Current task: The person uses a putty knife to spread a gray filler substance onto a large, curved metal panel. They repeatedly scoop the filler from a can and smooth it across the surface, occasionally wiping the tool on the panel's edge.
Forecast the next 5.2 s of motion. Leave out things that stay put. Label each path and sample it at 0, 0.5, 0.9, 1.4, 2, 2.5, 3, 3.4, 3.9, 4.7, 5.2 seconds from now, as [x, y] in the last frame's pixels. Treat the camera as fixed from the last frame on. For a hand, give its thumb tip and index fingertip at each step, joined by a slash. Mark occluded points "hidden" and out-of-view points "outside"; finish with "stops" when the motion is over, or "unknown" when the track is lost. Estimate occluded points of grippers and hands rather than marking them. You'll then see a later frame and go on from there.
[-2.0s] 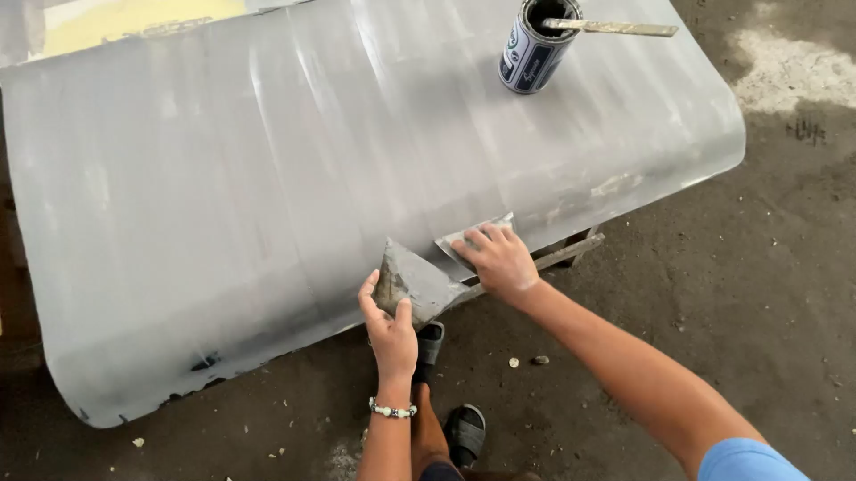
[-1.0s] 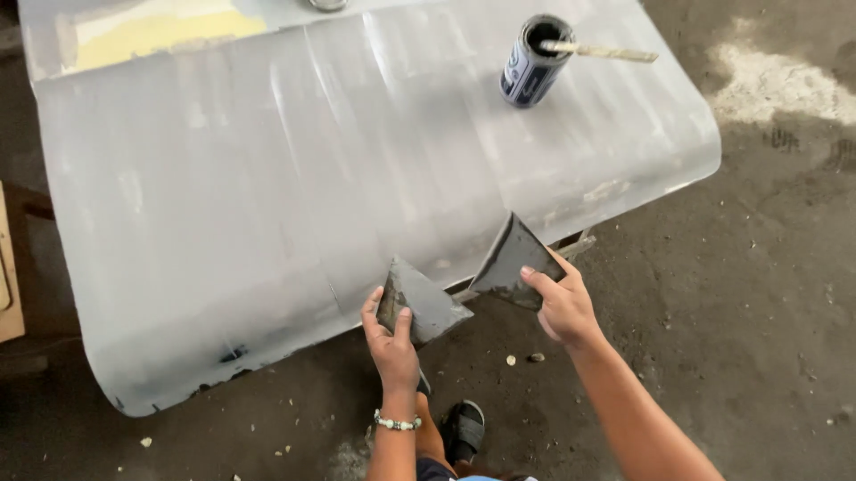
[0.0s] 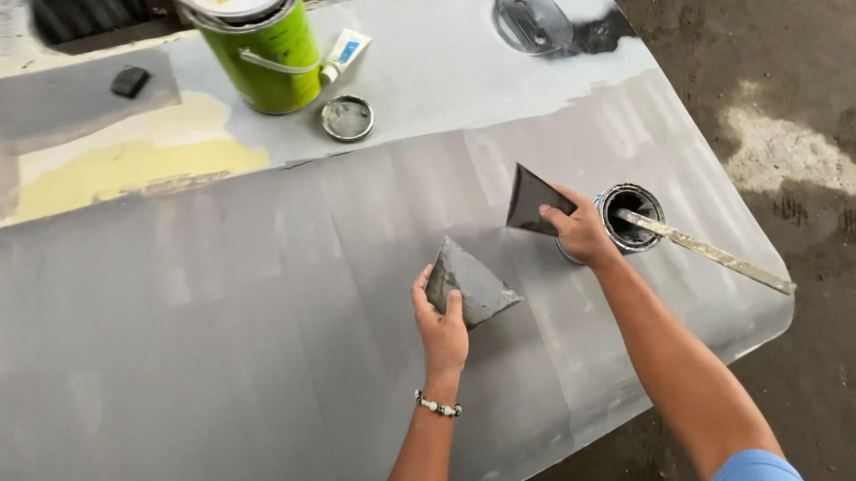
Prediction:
triangular scraper loaded with gray filler: [468, 285] [482, 239] [493, 220] [496, 221] [494, 246] [525, 317] [566, 417] [592, 472] outside outside outside
dark metal putty spreader: [536, 203] [540, 155] [475, 118] [468, 120] [477, 154] [528, 242] [584, 342] [629, 390] [644, 442] outside [677, 472]
left hand: [453, 291]/[433, 266] [469, 245]/[443, 228] [484, 229]/[454, 212] [486, 233]/[456, 215] [487, 257]/[455, 238] [517, 330]/[483, 306] [558, 432]/[522, 406] outside/[546, 458] outside outside outside
right hand: [543, 208]/[539, 190] [550, 160]/[535, 143] [492, 124]/[464, 118] [490, 120]/[461, 119] [504, 153]/[471, 150] [551, 242]/[518, 236] [612, 346]/[576, 338] [638, 405]/[610, 389] [648, 454]/[626, 435] outside [688, 475]/[662, 457]

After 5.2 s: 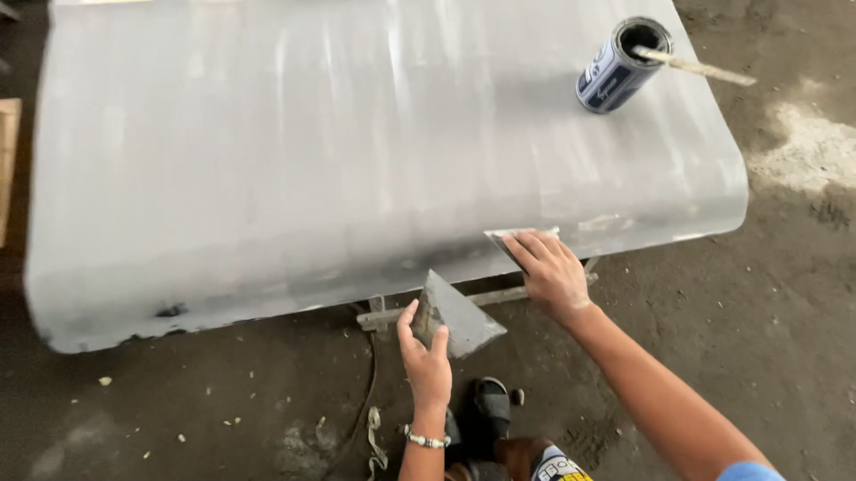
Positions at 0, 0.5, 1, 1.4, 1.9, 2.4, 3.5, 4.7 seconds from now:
triangular scraper loaded with gray filler: [453, 317] [461, 296] [467, 293] [459, 304] [397, 375] [385, 366] [500, 116] [494, 111]
dark metal putty spreader: [520, 249] [514, 235] [517, 256] [516, 288] [502, 330] [518, 279] [551, 22] [503, 25]
left hand: [443, 326]/[418, 300] [451, 305]/[432, 279] [454, 301]/[437, 276] [448, 313]/[429, 286] [381, 385]/[357, 352] [367, 379]/[342, 342] [490, 118]/[467, 104] [486, 115]/[462, 101]
right hand: [532, 257]/[508, 229] [517, 252]/[495, 223] [522, 272]/[502, 246] [521, 305]/[501, 285] [526, 338]/[518, 312] [533, 270]/[526, 253] [560, 24]/[545, 17] [519, 30]/[498, 27]

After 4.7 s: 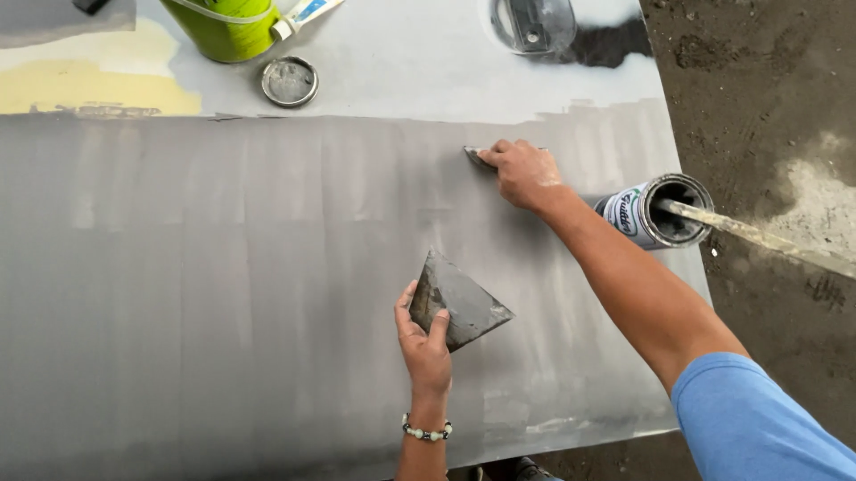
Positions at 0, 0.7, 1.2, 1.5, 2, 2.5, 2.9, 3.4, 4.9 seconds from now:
triangular scraper loaded with gray filler: [456, 303] [467, 415] outside outside outside outside [446, 364] [428, 346] outside
dark metal putty spreader: [486, 156] [512, 291] [522, 431] outside outside [531, 317] [486, 144] [469, 152] outside
left hand: [444, 311]/[418, 281] [454, 426]/[428, 390] outside/[400, 470] outside outside outside/[376, 467] [434, 374]/[407, 343] [416, 354]/[388, 325] outside
right hand: [505, 168]/[481, 155] [514, 308]/[492, 287] [524, 452]/[500, 424] outside outside [539, 328]/[526, 298] [503, 157]/[475, 140] [487, 162]/[466, 151] outside

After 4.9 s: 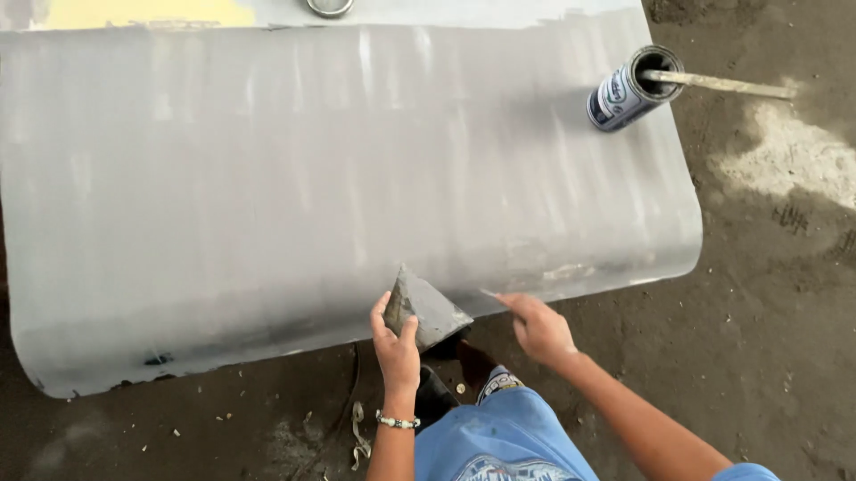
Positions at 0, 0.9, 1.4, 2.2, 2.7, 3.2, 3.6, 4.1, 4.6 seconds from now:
triangular scraper loaded with gray filler: [423, 311] [393, 99] [373, 97] [334, 235] [342, 227] [322, 180] [313, 166] [282, 132] [283, 144]
dark metal putty spreader: [506, 301] [402, 16] [398, 50] [421, 237] [408, 210] [397, 153] [377, 191] [354, 69] [338, 29]
left hand: [413, 317]/[391, 293] [387, 110]/[364, 92] [368, 109]/[345, 89] [325, 244]/[306, 219] [335, 236]/[313, 209] [314, 188]/[292, 162] [303, 173]/[285, 150] [272, 140]/[252, 123] [273, 152]/[253, 136]
right hand: [518, 324]/[498, 300] [415, 18]/[394, 16] [412, 55]/[394, 53] [422, 252]/[407, 237] [410, 213]/[410, 197] [405, 154]/[407, 134] [380, 192]/[384, 179] [359, 74]/[343, 64] [352, 32]/[336, 30]

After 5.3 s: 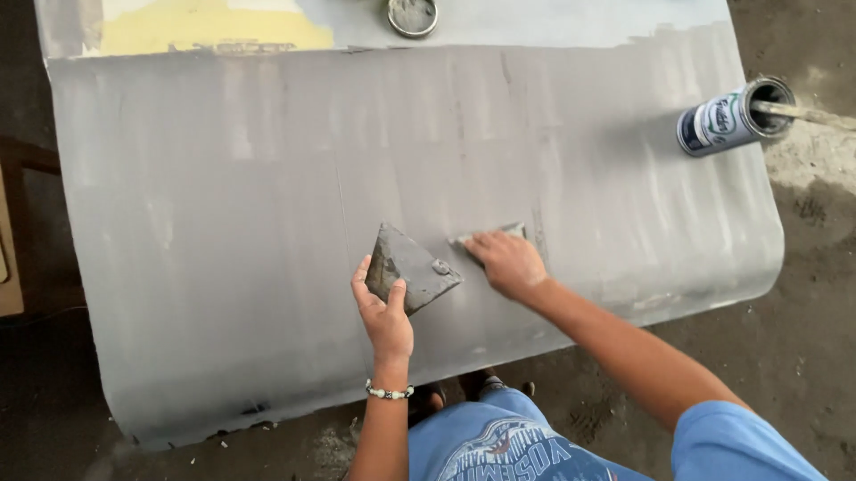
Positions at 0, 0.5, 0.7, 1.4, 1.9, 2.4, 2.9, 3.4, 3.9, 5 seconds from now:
triangular scraper loaded with gray filler: [408, 273] [414, 312] [418, 281] [359, 201] [315, 256] [299, 334] [335, 351] [382, 322] [396, 257] [384, 194]
dark metal putty spreader: [486, 240] [513, 292] [487, 287] [425, 205] [429, 223] [477, 290] [451, 300] [455, 222] [432, 230] [418, 38]
left hand: [399, 282]/[371, 256] [406, 322]/[379, 293] [409, 294]/[376, 268] [350, 214]/[316, 196] [297, 263]/[273, 233] [271, 319]/[277, 275] [305, 342]/[315, 300] [354, 307]/[355, 271] [367, 247]/[364, 217] [354, 192]/[353, 182]
right hand: [487, 257]/[469, 241] [518, 304]/[510, 279] [497, 295]/[489, 273] [432, 208]/[423, 199] [449, 225]/[442, 202] [503, 253]/[490, 209] [439, 260]/[422, 253] [467, 186]/[448, 196] [433, 178]/[417, 198] [436, 44]/[417, 34]

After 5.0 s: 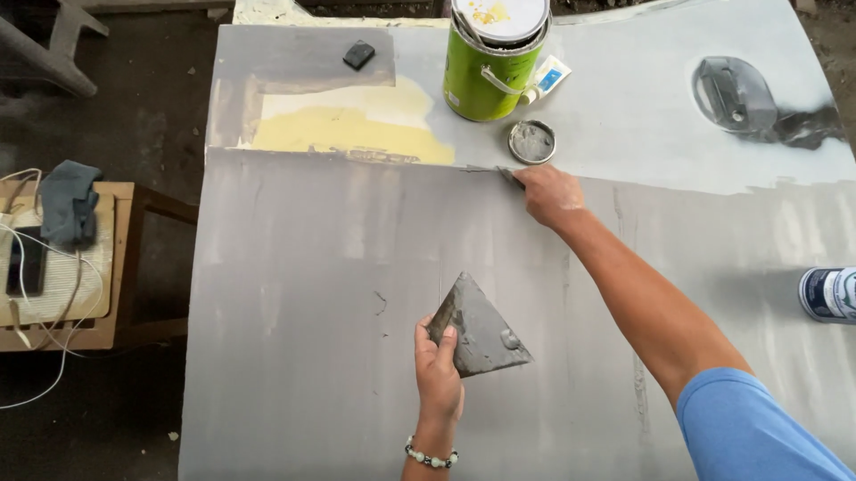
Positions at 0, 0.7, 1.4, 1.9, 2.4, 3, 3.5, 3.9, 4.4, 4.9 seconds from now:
triangular scraper loaded with gray filler: [476, 331] [453, 329] [402, 341] [394, 359] [394, 368] [388, 440] [377, 462] [386, 417] [374, 432] [354, 476]
dark metal putty spreader: [516, 178] [482, 166] [470, 179] [483, 176] [493, 246] [514, 433] [485, 383] [440, 244] [429, 358] outside
left hand: [448, 328]/[446, 313] [425, 328]/[420, 313] [376, 343]/[373, 329] [369, 362]/[364, 345] [369, 372]/[363, 356] [366, 443]/[361, 423] [352, 463]/[346, 444] [364, 419]/[359, 401] [351, 437]/[344, 417] outside/[325, 460]
right hand: [533, 186]/[515, 174] [498, 176]/[480, 168] [487, 188]/[468, 180] [503, 185]/[479, 177] [512, 256]/[489, 243] [515, 454]/[496, 427] [491, 395]/[469, 374] [460, 252]/[438, 238] [444, 369]/[425, 354] outside

